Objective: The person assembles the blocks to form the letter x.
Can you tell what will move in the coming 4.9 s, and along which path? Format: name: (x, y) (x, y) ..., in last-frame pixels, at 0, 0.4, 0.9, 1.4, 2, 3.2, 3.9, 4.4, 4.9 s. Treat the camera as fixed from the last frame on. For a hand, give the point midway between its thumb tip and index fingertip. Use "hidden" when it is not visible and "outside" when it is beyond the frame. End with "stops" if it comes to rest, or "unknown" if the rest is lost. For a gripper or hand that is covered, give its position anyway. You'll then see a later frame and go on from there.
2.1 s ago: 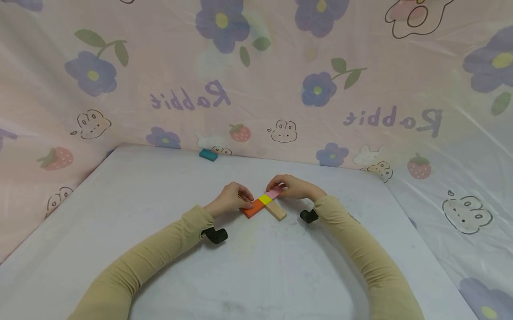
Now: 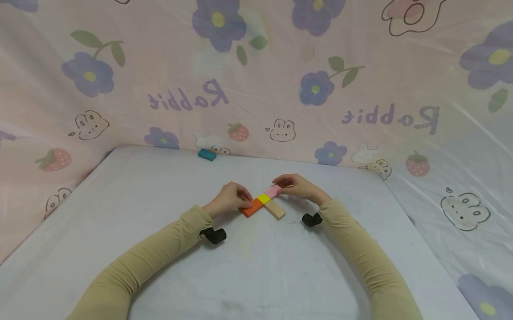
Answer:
left hand: (254, 205) (254, 205) (254, 205) (254, 204) (245, 186) (222, 161) (220, 158) stops

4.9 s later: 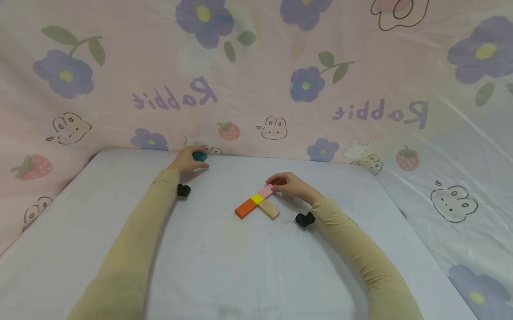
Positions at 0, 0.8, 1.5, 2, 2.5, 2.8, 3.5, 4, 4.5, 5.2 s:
teal block: (200, 156) (204, 165) (204, 170) (205, 175) (214, 178) (221, 179) (238, 185) (244, 187) (246, 190) (247, 191)
left hand: (208, 158) (209, 164) (207, 171) (205, 176) (217, 178) (223, 179) (242, 186) (247, 188) (249, 190) (250, 191)

